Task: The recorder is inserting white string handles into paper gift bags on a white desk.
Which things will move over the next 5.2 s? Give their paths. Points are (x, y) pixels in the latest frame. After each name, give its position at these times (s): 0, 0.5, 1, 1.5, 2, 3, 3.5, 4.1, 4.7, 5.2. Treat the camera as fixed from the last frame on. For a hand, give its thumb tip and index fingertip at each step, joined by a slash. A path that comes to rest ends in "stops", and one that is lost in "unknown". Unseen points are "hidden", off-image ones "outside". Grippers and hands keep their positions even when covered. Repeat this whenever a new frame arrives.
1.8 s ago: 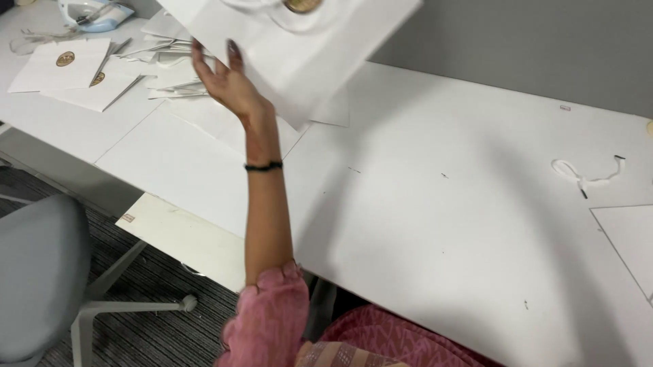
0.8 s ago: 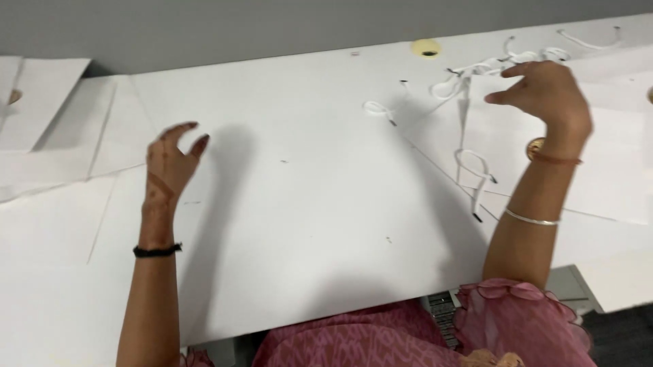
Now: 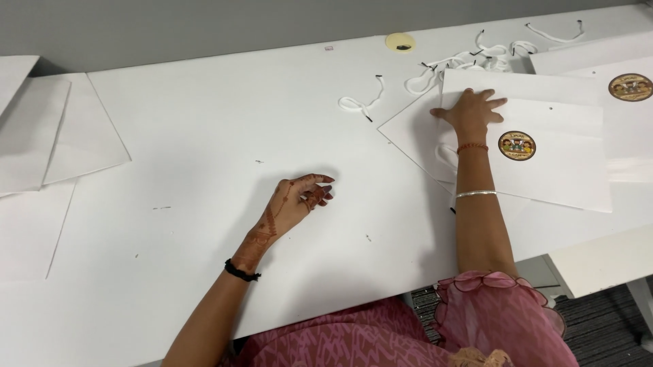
white paper gift bag with round logo and flap: (522, 143) (519, 148) (542, 93) outside (402, 27) hidden hidden (472, 5) (397, 16) (364, 23)
small bunch of white strings: hidden hidden hidden (494, 36) (312, 112) (370, 127) (397, 98) stops
left hand: (322, 192)/(332, 182) (322, 193)/(329, 185) (320, 194)/(329, 187) (335, 194)/(311, 143) (339, 198)/(286, 117) (375, 140)/(362, 127) (419, 123)/(382, 69) (369, 60)/(377, 60) (333, 67)/(343, 73) (309, 76)/(317, 86)
right hand: (436, 113)/(470, 96) (446, 118)/(476, 102) (536, 44)/(566, 52) outside outside/(533, 35) unknown

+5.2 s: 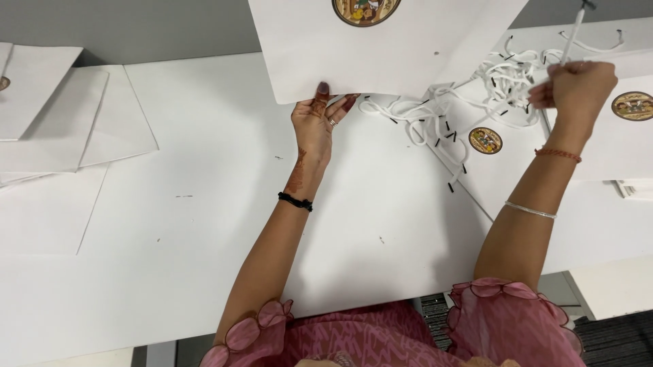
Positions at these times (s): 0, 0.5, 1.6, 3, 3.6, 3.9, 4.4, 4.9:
white paper gift bag with round logo and flap: (383, 39) (409, 49) (364, 50) (370, 79) (290, 66) (288, 70) (267, 69) (250, 62)
white string handle with black tips: hidden hidden hidden hidden hidden hidden (446, 96) (402, 97)
left hand: (326, 85)/(332, 95) (321, 99)/(327, 108) (314, 109)/(316, 114) (304, 136)/(307, 135) (267, 104)/(258, 110) (272, 111)/(264, 116) (263, 97)/(258, 95) (275, 97)/(258, 92)
right hand: (552, 67)/(547, 70) (558, 26)/outside (442, 56)/(446, 56) (470, 79)/(496, 67) (457, 39)/outside (451, 109)/(453, 98) (444, 92)/(452, 90) (407, 68)/(407, 50)

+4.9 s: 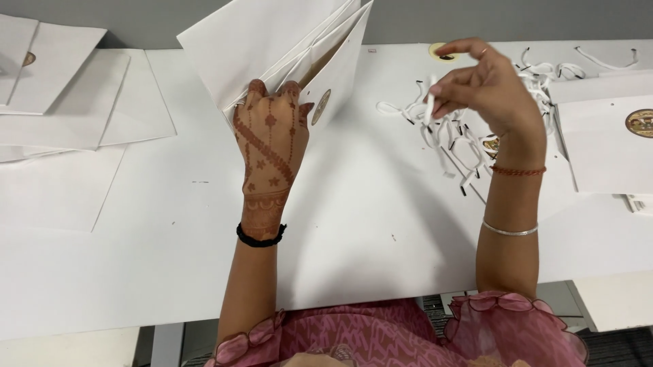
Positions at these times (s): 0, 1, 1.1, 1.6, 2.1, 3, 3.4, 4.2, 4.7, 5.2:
white paper gift bag with round logo and flap: (286, 66) (303, 78) (305, 81) (336, 118) (325, 133) (381, 102) (388, 103) (386, 110) (367, 101) (331, 86)
white string handle with black tips: (430, 110) (369, 178) (368, 180) (366, 190) (373, 201) (359, 199) (362, 196) (357, 202) (368, 198) (440, 131)
left hand: (306, 102)/(290, 96) (308, 106)/(299, 98) (308, 107)/(300, 98) (331, 141)/(318, 119) (333, 143)/(322, 132) (326, 162)/(347, 150) (333, 163)/(346, 157) (322, 160)/(333, 145) (318, 139)/(329, 125) (302, 113)/(314, 105)
right hand: (438, 82)/(439, 64) (385, 157)/(389, 151) (383, 150)/(390, 146) (361, 135)/(367, 131) (349, 137)/(349, 131) (356, 165)/(351, 140) (365, 154)/(363, 150) (363, 173)/(373, 169) (380, 217)/(400, 217) (549, 157)/(556, 160)

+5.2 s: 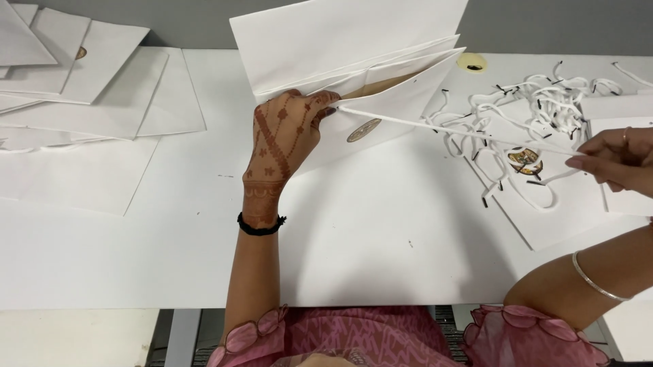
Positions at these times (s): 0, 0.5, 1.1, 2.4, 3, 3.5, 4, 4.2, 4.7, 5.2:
white paper gift bag with round logo and flap: (352, 82) (353, 77) (344, 75) (345, 78) (344, 81) (350, 84) (347, 89) (348, 90) (344, 94) (350, 98)
white string handle with black tips: (459, 133) (495, 117) (400, 147) (381, 146) (374, 145) (382, 153) (384, 155) (382, 166) (386, 172) (376, 159)
left hand: (322, 107)/(334, 99) (324, 104)/(335, 96) (338, 114)/(330, 109) (376, 95)/(382, 85) (384, 106)/(391, 94) (397, 99)/(402, 97) (394, 95)/(401, 93) (398, 102)/(408, 97) (378, 115)/(398, 90) (357, 135)/(392, 121)
right hand: (573, 162)/(581, 165) (613, 143)/(611, 146) (452, 78)/(443, 73) (418, 91)/(412, 84) (412, 101)/(417, 99) (416, 106)/(423, 95) (414, 112)/(422, 101) (416, 111)/(422, 100) (425, 126)/(421, 118) (442, 101)/(441, 96)

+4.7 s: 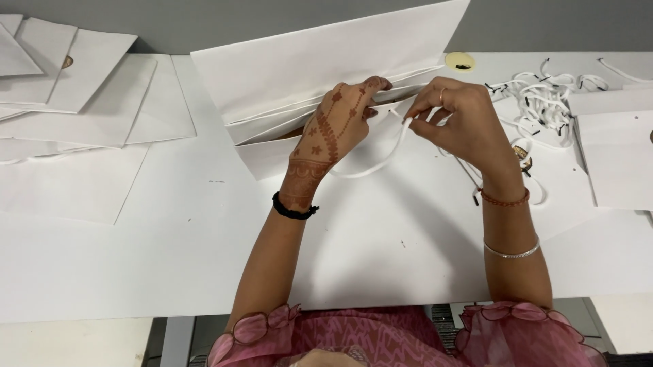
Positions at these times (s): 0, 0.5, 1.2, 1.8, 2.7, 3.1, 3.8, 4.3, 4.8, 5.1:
white paper gift bag with round logo and flap: (332, 92) (336, 96) (336, 139) (355, 116) (296, 68) (305, 79) (306, 80) (322, 82) (384, 89) (428, 102)
white string handle with black tips: (375, 168) (365, 155) (357, 214) (362, 196) (381, 112) (374, 109) (373, 111) (388, 82) (463, 85) hidden
white string handle with black tips: hidden hidden hidden hidden hidden (473, 142) (481, 142) (547, 137) (370, 172) (390, 211)
left hand: (366, 112)/(385, 86) (345, 132)/(379, 117) (346, 181)/(379, 171) (277, 136)/(281, 125) (263, 143)/(265, 119) (277, 143)/(276, 119) (278, 136)/(279, 113) (304, 141)/(307, 115) (337, 155)/(342, 137) (340, 168)/(351, 146)
right hand: (412, 120)/(408, 113) (427, 95)/(425, 91) (397, 135)/(409, 129) (420, 110)/(438, 116) (496, 104)/(496, 97) (477, 153)/(469, 139) (483, 128)/(484, 120) (598, 60)/(596, 54) (363, 134)/(365, 132) (375, 148)/(378, 150)

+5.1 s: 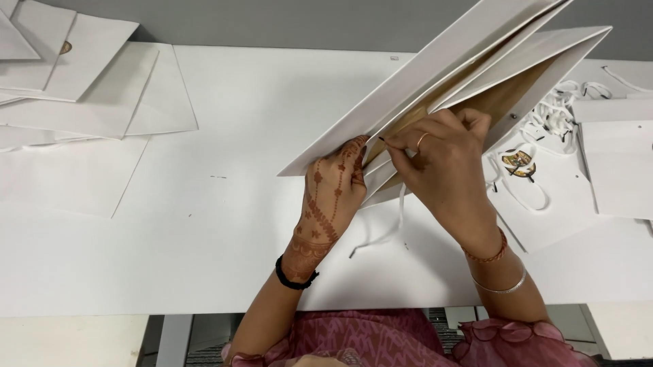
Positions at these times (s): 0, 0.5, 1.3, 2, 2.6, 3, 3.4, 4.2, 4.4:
white paper gift bag with round logo and flap: (444, 102) (443, 102) (446, 104) (458, 106) (465, 128) (446, 131) (448, 124) (424, 147) (417, 154)
white string handle with black tips: hidden hidden hidden hidden (419, 210) (408, 214) (405, 205) (430, 203) (427, 218)
white string handle with black tips: (401, 212) (400, 215) (399, 214) (394, 211) (388, 218) (387, 217) (375, 194) (473, 101) (458, 120)
left hand: (350, 165)/(361, 143) (349, 167)/(362, 144) (354, 177)/(368, 143) (359, 174)/(379, 146) (370, 180)/(388, 153) (370, 180)/(379, 151) (359, 175)/(363, 143) (330, 165)/(346, 137) (325, 161)/(341, 137)
right hand: (388, 147)/(392, 148) (382, 146)/(387, 151) (384, 156)/(384, 155) (383, 152)/(388, 134) (406, 149)/(402, 146) (395, 150)/(395, 148) (389, 136)/(388, 133) (610, 58)/(592, 57) unknown

